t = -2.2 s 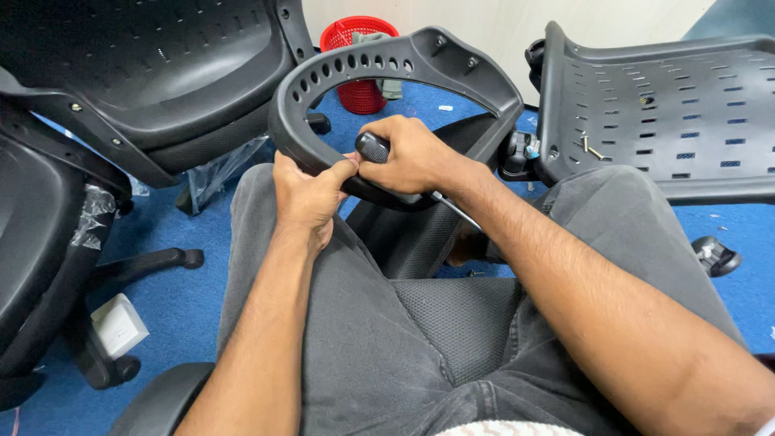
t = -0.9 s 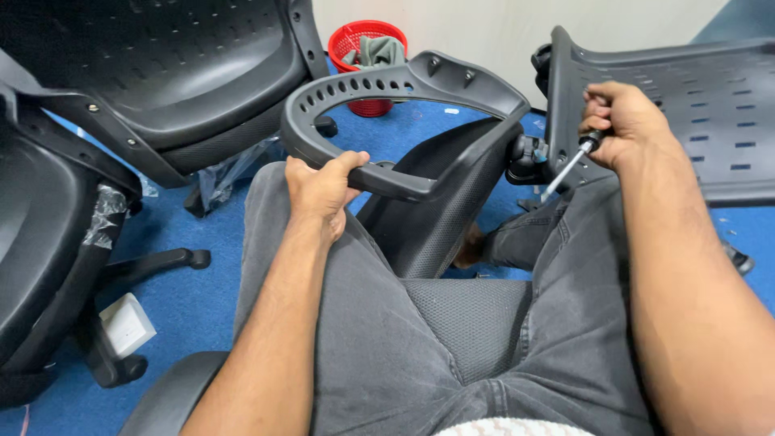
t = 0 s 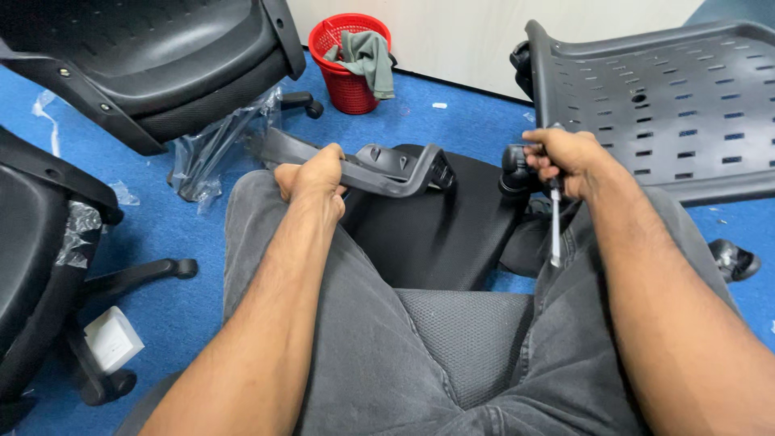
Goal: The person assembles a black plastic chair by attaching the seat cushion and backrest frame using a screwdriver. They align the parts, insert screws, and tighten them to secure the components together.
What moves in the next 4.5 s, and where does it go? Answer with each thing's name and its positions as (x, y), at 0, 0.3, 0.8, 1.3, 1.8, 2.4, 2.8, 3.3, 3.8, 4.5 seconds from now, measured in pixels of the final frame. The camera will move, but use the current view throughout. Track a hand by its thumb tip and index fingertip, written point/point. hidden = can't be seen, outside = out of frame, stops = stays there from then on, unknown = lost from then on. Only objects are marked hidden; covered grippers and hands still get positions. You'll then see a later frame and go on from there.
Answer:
black-handled screwdriver: (555, 191) (522, 219) (481, 234) (485, 247) (478, 253) (476, 216) (462, 176) (476, 160) (463, 184) (475, 237)
black plastic loop armrest: (361, 170) (379, 124) (421, 131) (407, 132) stops
black seat cushion: (430, 224) (430, 224) (430, 224) (422, 222) (410, 216) (405, 198) (414, 122) (419, 135) (411, 147) (394, 158)
left hand: (339, 153)/(316, 168) (342, 124)/(322, 140) (403, 164)/(400, 171) (370, 181)/(369, 191) (355, 229)/(360, 247) (365, 227)/(376, 257) (342, 172)/(354, 207) (352, 152)/(363, 195) (340, 188)/(351, 195) (375, 153)/(338, 173)
right hand: (525, 139)/(530, 153) (479, 194)/(489, 202) (459, 205)/(462, 211) (460, 216)/(467, 224) (450, 209)/(465, 236) (444, 181)/(455, 195) (417, 124)/(442, 102) (416, 104)/(436, 123) (420, 138)/(434, 153) (473, 173)/(474, 193)

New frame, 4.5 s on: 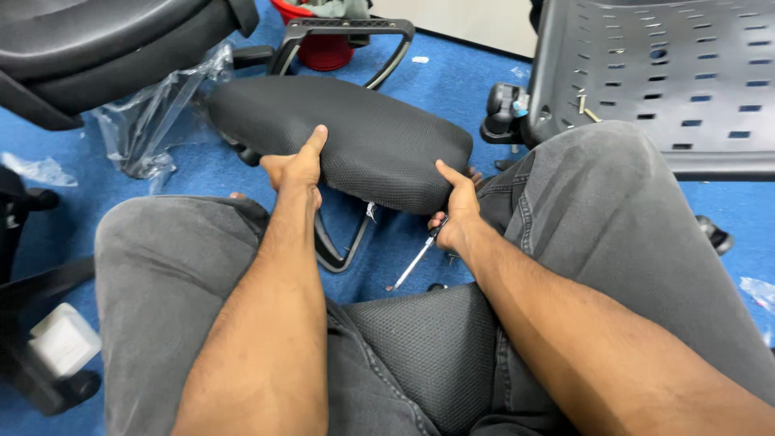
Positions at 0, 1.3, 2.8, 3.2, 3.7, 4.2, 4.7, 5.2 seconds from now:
black-handled screwdriver: (436, 233) (455, 252) (443, 253) (446, 218) (432, 211) (438, 236) (464, 203) (435, 219)
black plastic loop armrest: (341, 236) (341, 236) (333, 218) (328, 188) hidden hidden hidden hidden
black seat cushion: (345, 137) (406, 143) (409, 156) (384, 121) (422, 133) (419, 209) stops
left hand: (324, 129)/(281, 150) (378, 150)/(338, 179) (323, 261)/(319, 278) (308, 228)/(312, 232) (238, 168)/(242, 181) (198, 138)/(202, 163) (304, 174)/(329, 177) (339, 159)/(355, 186)
right hand: (437, 159)/(438, 181) (449, 199)/(458, 226) (442, 196)/(432, 233) (453, 169)/(434, 203) (452, 172)/(453, 187) (418, 202)/(416, 227) (451, 161)/(457, 175) (412, 155)/(412, 177)

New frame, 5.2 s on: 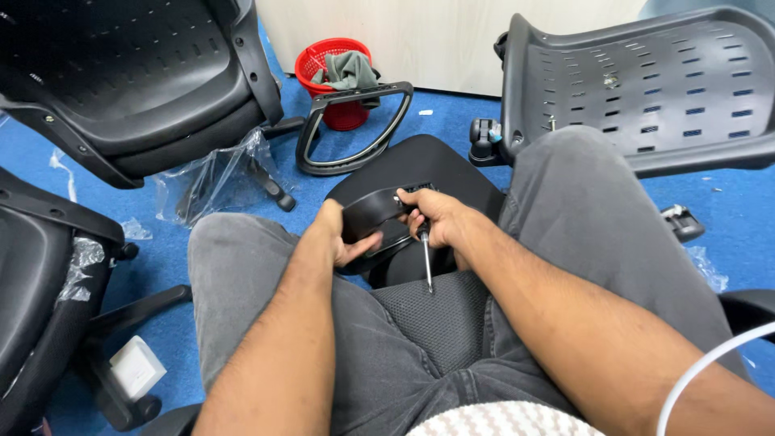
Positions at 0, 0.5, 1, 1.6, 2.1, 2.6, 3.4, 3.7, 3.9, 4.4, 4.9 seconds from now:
black-handled screwdriver: (424, 236) (412, 250) (438, 234) (439, 233) (492, 234) (489, 226) (453, 168) (441, 173) (435, 187) (444, 181) (438, 185)
black plastic loop armrest: (379, 220) (387, 232) (372, 229) (381, 244) (378, 230) (380, 230) (376, 206) (397, 174) (412, 166) (419, 154) (420, 187)
left hand: (347, 200)/(361, 219) (402, 230)/(383, 236) (394, 222)/(390, 224) (405, 222)/(393, 216) (399, 216)/(382, 209) (398, 209)/(378, 207) (362, 220)/(356, 217) (384, 221)/(380, 209) (397, 209)/(394, 201) (422, 194)/(420, 194) (383, 161)/(389, 206)
right hand: (400, 191)/(403, 207) (383, 207)/(392, 220) (388, 199)/(405, 215) (392, 197)/(403, 214) (453, 206)/(463, 217) (460, 190)/(469, 201) (442, 180)/(450, 168) (448, 163)/(443, 159) (441, 165)/(437, 168) (461, 154)/(453, 157) (410, 176)/(407, 193)

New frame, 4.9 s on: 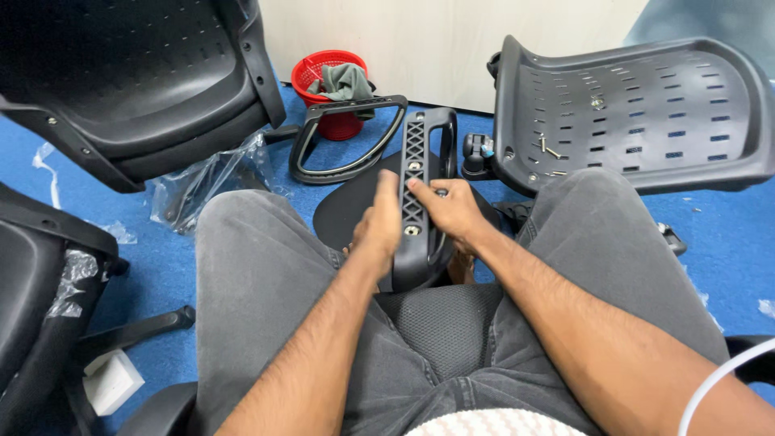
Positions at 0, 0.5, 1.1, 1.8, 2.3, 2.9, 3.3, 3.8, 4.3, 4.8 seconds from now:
black-handled screwdriver: (441, 193) (410, 194) (442, 183) (458, 198) (468, 208) (487, 163) (522, 131) (452, 160) (447, 168) (442, 160)
black plastic loop armrest: (421, 194) (404, 156) (389, 162) (387, 130) (401, 141) (377, 152) (402, 227) (423, 234) (423, 240) (430, 235)
left hand: (386, 167)/(391, 211) (369, 128)/(380, 156) (402, 127)/(401, 116) (445, 189)/(445, 173) (331, 104)/(305, 103) (280, 113)/(284, 105) (339, 181)/(346, 188) (369, 190)/(377, 201) stops
right hand: (413, 183)/(409, 199) (382, 190)/(388, 190) (411, 164)/(407, 176) (439, 132)/(453, 158) (464, 155)/(459, 161) (484, 50)/(483, 96) (566, 66)/(570, 46) (475, 134)/(503, 108) (466, 138)/(495, 112) (462, 98)/(479, 114)

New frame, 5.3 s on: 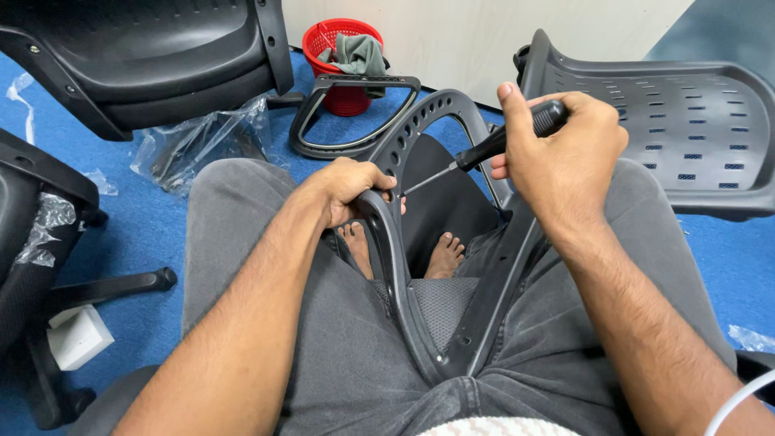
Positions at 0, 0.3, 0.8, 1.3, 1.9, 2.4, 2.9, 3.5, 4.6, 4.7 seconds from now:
black-handled screwdriver: (481, 151) (479, 154) (472, 146) (467, 154) (469, 163) (467, 159) (466, 149) (448, 148) (462, 167) (461, 162)
right hand: (505, 91)/(513, 119) (506, 82)/(513, 117) (498, 97)/(517, 117) (480, 85)/(529, 123) (493, 117)/(525, 132) (492, 117)/(502, 104) (476, 114)/(494, 95) (475, 135)/(456, 94) (479, 119)/(520, 140) (491, 124)/(511, 120)

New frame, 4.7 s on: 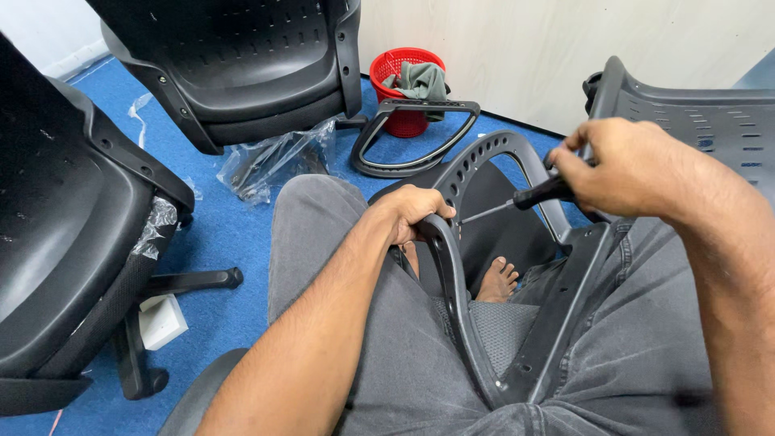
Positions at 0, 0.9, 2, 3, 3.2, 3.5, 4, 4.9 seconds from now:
black-handled screwdriver: (530, 197) (534, 196) (534, 177) (523, 177) (531, 179) (534, 185) (566, 150) (736, 167)
right hand: (566, 164)/(587, 161) (573, 174)/(576, 157) (549, 159)/(574, 124) (530, 161)/(550, 138) (538, 149)/(554, 116) (560, 150)/(573, 140) (591, 97)/(608, 104) (772, 158)/outside

